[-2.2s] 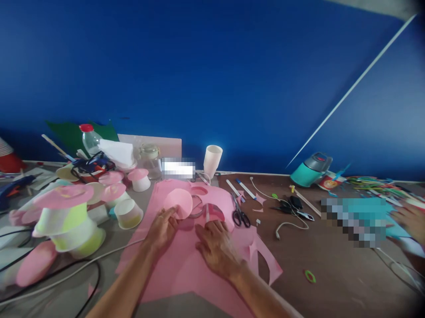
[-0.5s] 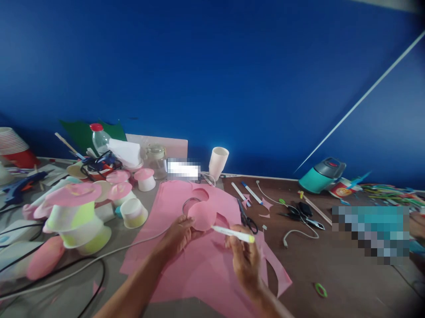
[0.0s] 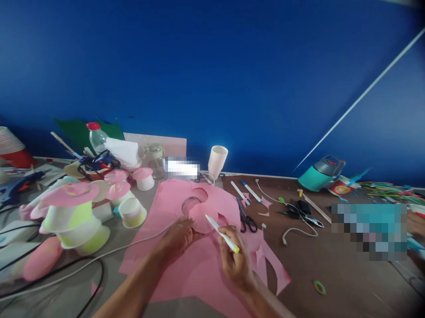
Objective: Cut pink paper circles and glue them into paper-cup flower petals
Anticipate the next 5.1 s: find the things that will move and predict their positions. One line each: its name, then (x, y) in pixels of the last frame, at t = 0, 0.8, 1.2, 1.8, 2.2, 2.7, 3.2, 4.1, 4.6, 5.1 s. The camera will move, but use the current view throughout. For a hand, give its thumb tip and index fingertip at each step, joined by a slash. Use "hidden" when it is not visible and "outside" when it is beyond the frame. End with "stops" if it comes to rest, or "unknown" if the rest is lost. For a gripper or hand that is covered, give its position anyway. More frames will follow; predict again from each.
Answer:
pink paper circle: (201, 216) (202, 218) (203, 218) (203, 218) (203, 218) (204, 218) (204, 218) (204, 218) (196, 210) (189, 204)
white pen with yellow end: (222, 234) (220, 234) (220, 233) (220, 235) (220, 234) (221, 234) (221, 234) (222, 234) (224, 224) (208, 229)
right hand: (223, 238)/(217, 233) (219, 238)/(213, 230) (219, 236)/(213, 229) (218, 236)/(211, 229) (219, 235)/(212, 230) (221, 236)/(211, 229) (221, 235)/(212, 230) (220, 235)/(213, 229) (219, 233)/(214, 222) (207, 240)/(204, 232)

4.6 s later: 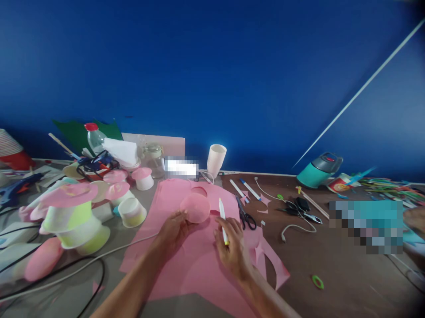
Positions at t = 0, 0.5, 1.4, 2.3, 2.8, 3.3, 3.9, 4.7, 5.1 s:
pink paper circle: (195, 208) (188, 203) (195, 209) (195, 207) (199, 214) (201, 214) (186, 203) (189, 206) (203, 237)
white pen with yellow end: (224, 222) (208, 227) (211, 220) stops
black-handled scissors: (244, 216) (244, 216) (242, 210) (249, 205) (214, 237) (217, 236) (215, 234) (216, 228) (228, 218)
left hand: (194, 210)/(196, 210) (186, 204)/(188, 201) (192, 209)/(193, 203) (192, 208)/(191, 207) (193, 212)/(195, 211) (193, 212)/(192, 217) (178, 197)/(183, 192) (182, 201)/(185, 205) (203, 218)/(202, 232)
right hand: (218, 230)/(213, 220) (206, 238)/(204, 230) (243, 216)/(245, 210) (250, 203)/(246, 207) (216, 232)/(211, 235) (218, 236)/(214, 238) (210, 241)/(211, 239) (211, 235)/(210, 225) (218, 224)/(222, 213)

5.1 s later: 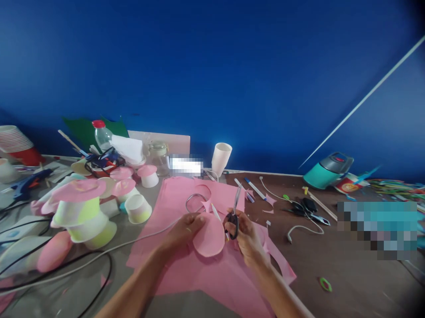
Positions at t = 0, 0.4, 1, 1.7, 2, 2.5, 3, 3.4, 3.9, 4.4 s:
pink paper circle: (209, 235) (211, 225) (213, 213) (197, 198) stops
black-handled scissors: (234, 216) (233, 218) (241, 217) (214, 238) (212, 237) (211, 237) stops
right hand: (224, 223)/(227, 212) (221, 227)/(227, 214) (233, 219)/(237, 211) (209, 243)/(209, 238) (205, 247)/(206, 241) (202, 246)/(205, 239) (200, 246)/(204, 239) (200, 246)/(203, 237) (201, 245)/(203, 237) (204, 243)/(203, 234)

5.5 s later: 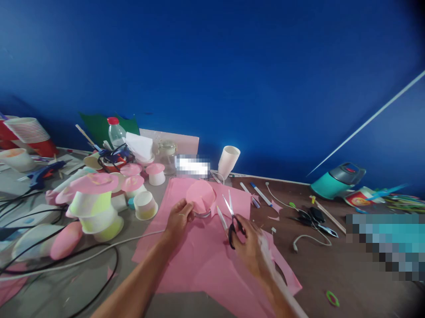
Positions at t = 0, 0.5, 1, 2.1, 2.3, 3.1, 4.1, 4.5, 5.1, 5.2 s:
pink paper circle: (200, 197) (203, 198) (220, 219) (218, 222) (215, 221) (208, 216) (174, 194) (180, 194) (188, 200) (190, 201)
black-handled scissors: (233, 221) (239, 212) (268, 227) stops
pink sheet with circular cutouts: (236, 206) (236, 206) (236, 206) (236, 206) (236, 206) (236, 206) (232, 205) (232, 208) (259, 210) (259, 213)
left hand: (196, 201)/(190, 212) (199, 203)/(191, 212) (212, 220)/(203, 227) (219, 229)/(211, 238) (219, 230)/(210, 237) (212, 219)/(203, 221) (190, 200)/(183, 210) (193, 204)/(185, 215) (198, 205)/(188, 219) (200, 208)/(191, 221)
right hand: (234, 229)/(231, 218) (240, 223)/(242, 206) (228, 224)/(228, 233) (226, 225)/(224, 232) (221, 231)/(219, 231) (231, 225)/(227, 220) (246, 210)/(249, 201) (240, 219)/(242, 210) (280, 217)/(276, 210) (281, 217)/(277, 212)

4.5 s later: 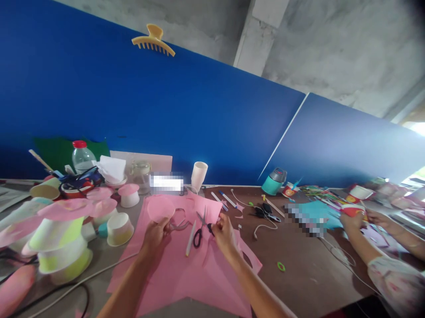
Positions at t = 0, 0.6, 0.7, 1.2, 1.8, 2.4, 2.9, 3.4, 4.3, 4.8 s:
pink paper circle: (161, 208) (168, 212) (169, 214) (181, 221) (180, 226) (172, 209) (189, 223) (196, 236) stops
white pen with yellow end: (191, 238) (191, 238) (191, 238) (191, 238) (191, 238) (191, 238) (191, 238) (191, 238) (191, 238) (203, 227)
blue and white glue stick: hidden (205, 211) (205, 211) (205, 211) (205, 199) (189, 251) (214, 214) (206, 218) (174, 215) (174, 216)
small translucent glue cap: hidden hidden hidden hidden hidden hidden (216, 235) (212, 233) (204, 230) (200, 238)
pink sheet with circular cutouts: (206, 213) (225, 209) (226, 211) (225, 217) (224, 211) stops
left hand: (173, 216)/(166, 229) (177, 217)/(169, 232) (179, 219)/(171, 234) (187, 236)/(180, 245) (186, 248)/(183, 250) (177, 221)/(168, 233) (181, 231)/(187, 224) (179, 224)/(185, 222) (166, 210)/(165, 214) (166, 211)/(166, 214)
right hand: (214, 223)/(215, 216) (242, 213)/(239, 209) (242, 213)/(240, 211) (232, 214)/(229, 207) (208, 206)/(207, 201) (196, 268)/(183, 256) (213, 223)/(211, 222) (204, 232)/(199, 225) (207, 236)/(203, 226) (203, 239)/(195, 234)

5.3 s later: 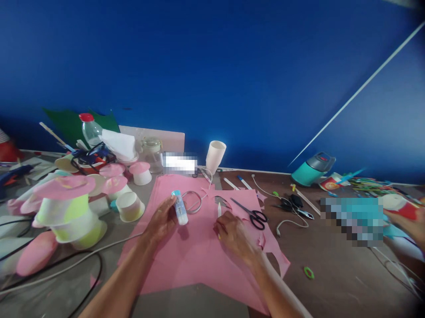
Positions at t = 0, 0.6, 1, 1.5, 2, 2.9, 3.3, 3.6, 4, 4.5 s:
white pen with yellow end: (220, 215) (221, 226) stops
blue and white glue stick: (179, 207) (199, 217) (199, 217) (206, 235) (222, 215) (226, 214) stops
left hand: (178, 195)/(177, 199) (198, 213)/(195, 213) (198, 211)/(194, 214) (208, 226)/(205, 226) (203, 235)/(198, 222) (198, 237)/(206, 227) (200, 257)/(207, 226) (198, 238)/(211, 233) (196, 236)/(193, 226) (199, 225)/(200, 223)
right hand: (219, 223)/(218, 233) (207, 225)/(203, 222) (204, 226)/(202, 227) (203, 237)/(204, 237) (223, 217)/(224, 212) (228, 213)/(228, 208) stops

